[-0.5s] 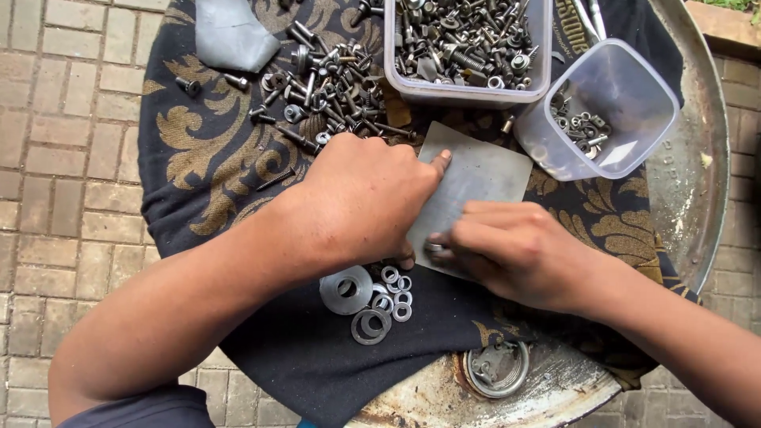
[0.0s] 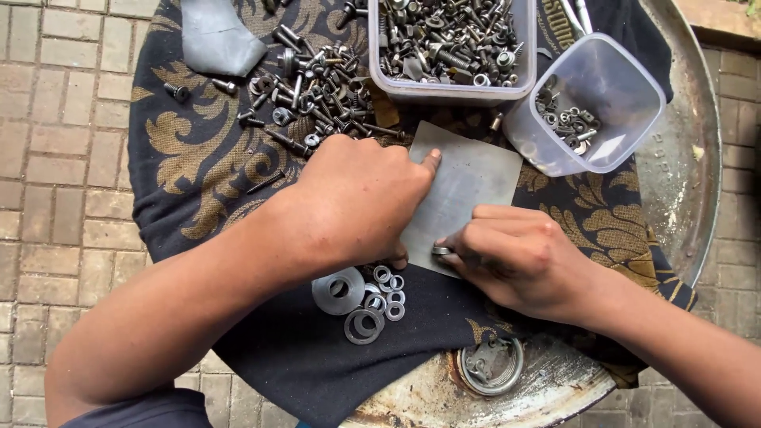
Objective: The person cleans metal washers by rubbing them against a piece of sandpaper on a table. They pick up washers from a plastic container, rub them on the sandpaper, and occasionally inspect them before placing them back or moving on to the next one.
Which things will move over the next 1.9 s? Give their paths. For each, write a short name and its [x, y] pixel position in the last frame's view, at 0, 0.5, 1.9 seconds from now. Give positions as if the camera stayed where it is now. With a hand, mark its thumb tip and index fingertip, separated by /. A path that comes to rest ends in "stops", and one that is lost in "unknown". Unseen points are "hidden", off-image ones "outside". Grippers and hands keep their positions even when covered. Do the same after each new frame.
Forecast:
small metal washer: [441, 251] [411, 251] hidden
left hand: [402, 259]/[433, 146] [402, 257]/[420, 162] [396, 272]/[422, 161]
right hand: [442, 254]/[468, 258] [424, 255]/[448, 264] [442, 256]/[446, 257]

